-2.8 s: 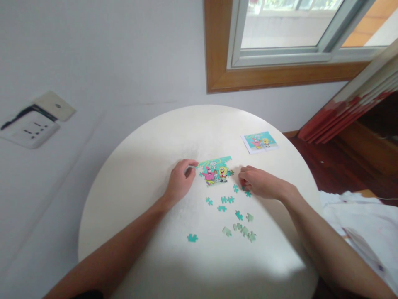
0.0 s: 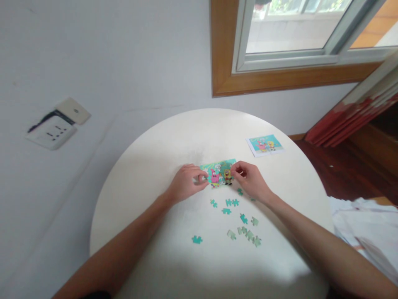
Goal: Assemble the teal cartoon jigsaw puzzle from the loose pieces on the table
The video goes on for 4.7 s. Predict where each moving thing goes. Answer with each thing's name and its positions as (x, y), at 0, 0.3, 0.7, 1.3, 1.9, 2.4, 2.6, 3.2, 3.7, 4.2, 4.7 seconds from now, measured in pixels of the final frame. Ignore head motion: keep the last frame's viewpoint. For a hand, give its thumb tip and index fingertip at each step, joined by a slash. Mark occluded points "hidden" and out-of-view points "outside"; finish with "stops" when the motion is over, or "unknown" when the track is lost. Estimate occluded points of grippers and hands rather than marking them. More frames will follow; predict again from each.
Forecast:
left hand: (208, 182)/(208, 180) (206, 182)/(206, 179) (208, 184)/(208, 181) (205, 180)/(209, 182) (200, 180)/(209, 184) (201, 179)/(209, 182) (203, 181)/(212, 185) (203, 173)/(205, 175) (200, 170)/(201, 171) stops
right hand: (231, 173)/(231, 175) (233, 172)/(232, 175) (233, 172)/(232, 175) (234, 171)/(233, 173) (240, 165)/(238, 167) (242, 164)/(239, 165) (241, 165)/(238, 166) (241, 164)/(239, 166) (247, 161)/(244, 161) (249, 161)/(246, 160) (254, 170)/(251, 172)

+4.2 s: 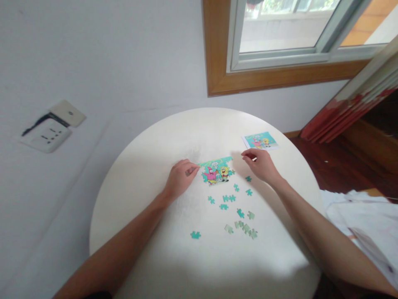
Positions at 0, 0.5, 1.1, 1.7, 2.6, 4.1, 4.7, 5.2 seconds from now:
right hand: (245, 157)/(242, 157) (250, 167)/(247, 169) (249, 174)/(249, 176) (245, 167)/(246, 172) (261, 210)/(254, 209) (245, 215)/(238, 218) (260, 223)/(252, 223) (249, 231)/(246, 232)

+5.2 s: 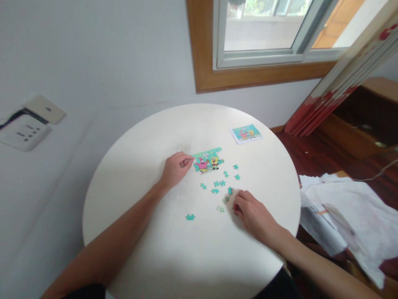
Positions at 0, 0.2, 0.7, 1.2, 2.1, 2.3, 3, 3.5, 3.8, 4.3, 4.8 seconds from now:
pale green puzzle piece: (235, 208) (235, 206) (230, 184) (220, 164) stops
left hand: (193, 160)/(194, 161) (193, 160)/(194, 161) (193, 160)/(195, 161) (197, 166)/(201, 163) (199, 170)/(203, 165) (199, 170)/(203, 164) (199, 170)/(203, 165) (199, 169)/(203, 164) (194, 161)/(200, 158) (193, 162)/(198, 159) (194, 162)/(199, 161)
right hand: (238, 210)/(234, 211) (238, 211)/(232, 209) (229, 182)/(232, 186) (223, 164)/(222, 166) (221, 165)/(221, 167) (225, 160)/(221, 161) (228, 166)/(218, 168) (227, 164)/(217, 167) (243, 203)/(240, 209) (249, 212)/(245, 214) (248, 213)/(245, 214)

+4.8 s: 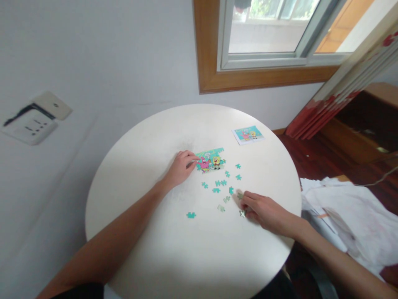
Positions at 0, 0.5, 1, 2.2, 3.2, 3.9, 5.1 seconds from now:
pale green puzzle piece: (243, 213) (218, 175) (200, 171) stops
left hand: (196, 162)/(201, 161) (197, 162)/(201, 161) (197, 165)/(200, 164) (197, 165)/(201, 164) (202, 165)/(201, 154) (202, 169)/(202, 156) (190, 155)/(191, 152)
right hand: (249, 213)/(246, 214) (220, 177)/(220, 179) (204, 170)/(201, 173) (203, 172)/(200, 174) (233, 149)/(226, 149) (236, 147)/(228, 147) (226, 207)/(220, 211)

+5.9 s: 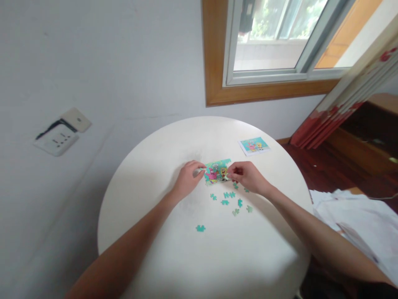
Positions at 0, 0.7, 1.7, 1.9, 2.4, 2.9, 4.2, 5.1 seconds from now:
pale green puzzle piece: (226, 176) (216, 180) (202, 184) stops
pale green puzzle piece: (236, 212) (236, 212) (236, 212) (236, 212) (236, 212) (236, 212) (236, 208) (240, 171)
left hand: (205, 170)/(207, 170) (215, 184)/(215, 182) (201, 187)/(201, 184) (202, 186)/(202, 184) (203, 187)/(203, 183) (204, 182)/(204, 183) (203, 175)/(201, 178) (205, 176)/(203, 179)
right hand: (227, 177)/(228, 177) (216, 180)/(218, 181) (219, 176)/(218, 180) (218, 176)/(217, 180) (218, 177)/(214, 179) (220, 176)/(215, 177) (239, 209)/(235, 212) (238, 167)/(239, 167)

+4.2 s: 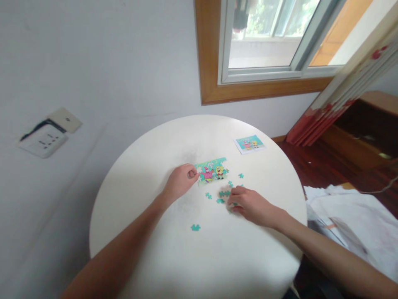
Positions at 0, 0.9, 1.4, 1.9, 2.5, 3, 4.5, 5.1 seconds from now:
pale green puzzle piece: (231, 207) (234, 169) (232, 166) (230, 171) (227, 174) stops
right hand: (234, 207)/(230, 210) (233, 166)/(234, 166) (234, 165)/(233, 166) (232, 168)/(230, 168) (229, 173)/(227, 175) (235, 169)/(229, 169) (238, 171)/(227, 173) (244, 164)/(238, 163)

